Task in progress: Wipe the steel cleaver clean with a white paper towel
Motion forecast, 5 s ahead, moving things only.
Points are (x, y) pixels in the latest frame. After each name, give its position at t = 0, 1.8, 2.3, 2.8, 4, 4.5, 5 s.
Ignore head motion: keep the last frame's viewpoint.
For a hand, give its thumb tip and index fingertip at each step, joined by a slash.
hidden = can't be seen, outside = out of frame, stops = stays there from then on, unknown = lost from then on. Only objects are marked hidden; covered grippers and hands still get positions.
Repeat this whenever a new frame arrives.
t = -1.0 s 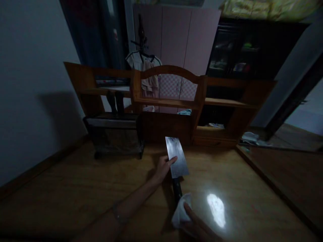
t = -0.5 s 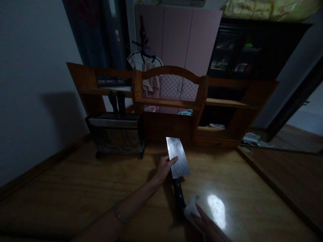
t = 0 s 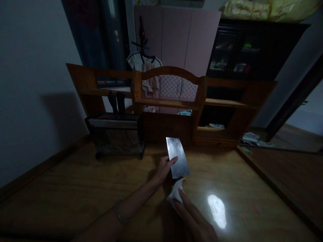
steel cleaver with black handle: (178, 167) (178, 168) (179, 168) (178, 168) hidden (164, 165) (159, 166)
white paper towel: (176, 192) (173, 191) (182, 194) (192, 198) (173, 184) (164, 199) (184, 202)

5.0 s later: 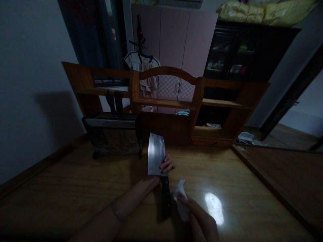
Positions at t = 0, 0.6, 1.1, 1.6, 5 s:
white paper towel: (181, 199) (169, 191) (173, 191) (177, 191) (187, 183)
right hand: (189, 211)/(181, 200) (174, 203)/(172, 191) unknown

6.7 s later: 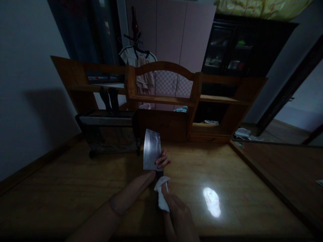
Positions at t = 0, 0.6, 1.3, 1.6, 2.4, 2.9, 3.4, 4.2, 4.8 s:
steel cleaver with black handle: (152, 160) (152, 160) (152, 160) (152, 160) (152, 160) (152, 160) (152, 160) (160, 156) (171, 158)
white paper towel: (162, 193) (163, 207) (162, 206) (162, 194) (171, 199) (161, 183) (163, 203) (158, 182) (166, 214)
left hand: (161, 147)/(167, 145) (163, 148)/(166, 149) (161, 147)/(167, 146) (161, 146)/(166, 144) (163, 151)/(161, 155) (162, 148)/(167, 147) (162, 150)/(162, 155) (163, 145)/(169, 150) (162, 145)/(167, 150)
right hand: (170, 212)/(163, 184) (178, 230)/(163, 198) (174, 224)/(164, 193) (173, 215)/(163, 185) (181, 218)/(175, 190) (170, 200)/(162, 177) (176, 221)/(166, 195) (168, 201)/(160, 175) (175, 230)/(166, 207)

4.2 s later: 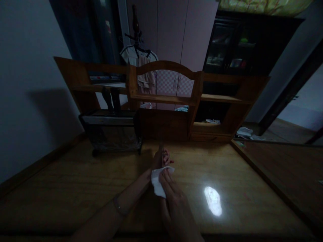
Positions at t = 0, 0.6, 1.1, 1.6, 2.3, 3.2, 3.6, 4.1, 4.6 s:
steel cleaver with black handle: (161, 155) (172, 157) (177, 161) (174, 161) stops
white paper towel: (160, 181) (168, 212) (181, 192) (166, 193) (177, 197) (168, 196) (166, 180) (168, 205) (167, 196)
left hand: (164, 144)/(170, 149) (164, 144)/(169, 149) (174, 148)/(176, 150) (173, 149)/(172, 155) stops
right hand: (169, 199)/(161, 174) (176, 227)/(167, 205) (191, 211)/(181, 188) (176, 213)/(164, 189) (190, 218)/(178, 199) (178, 219)/(169, 191) (175, 203)/(165, 175) (180, 223)/(165, 201) unknown

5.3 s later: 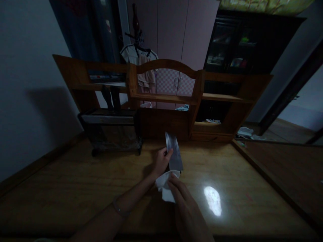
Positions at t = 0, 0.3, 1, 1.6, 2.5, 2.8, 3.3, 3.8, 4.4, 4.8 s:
white paper towel: (167, 185) (168, 185) (167, 185) (169, 204) (171, 183) (173, 183) (184, 192) (174, 177) (200, 183) (178, 175)
right hand: (184, 205)/(168, 180) (183, 207)/(171, 181) (182, 210)/(165, 180) (182, 217)/(165, 204) (181, 198)/(173, 179) (182, 199)/(177, 178) (191, 203)/(188, 187) (180, 192)/(177, 174) (205, 187)/(200, 182) (182, 188)/(179, 172)

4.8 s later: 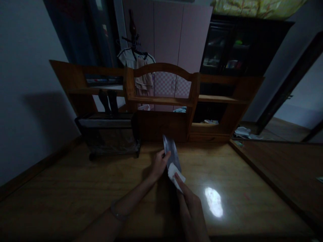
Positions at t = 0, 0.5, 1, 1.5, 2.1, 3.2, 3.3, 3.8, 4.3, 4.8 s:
white paper towel: (176, 177) (181, 190) (174, 180) (176, 187) (175, 184) (192, 179) (192, 179) (177, 182) (200, 186) (171, 183)
right hand: (180, 189)/(177, 174) (184, 202)/(184, 183) (181, 195)/(177, 176) (186, 199)/(178, 183) (183, 200)/(175, 181) (199, 192)/(193, 174) (198, 194)/(192, 174) (184, 199)/(178, 178) (207, 190)/(201, 176) (181, 203)/(171, 179)

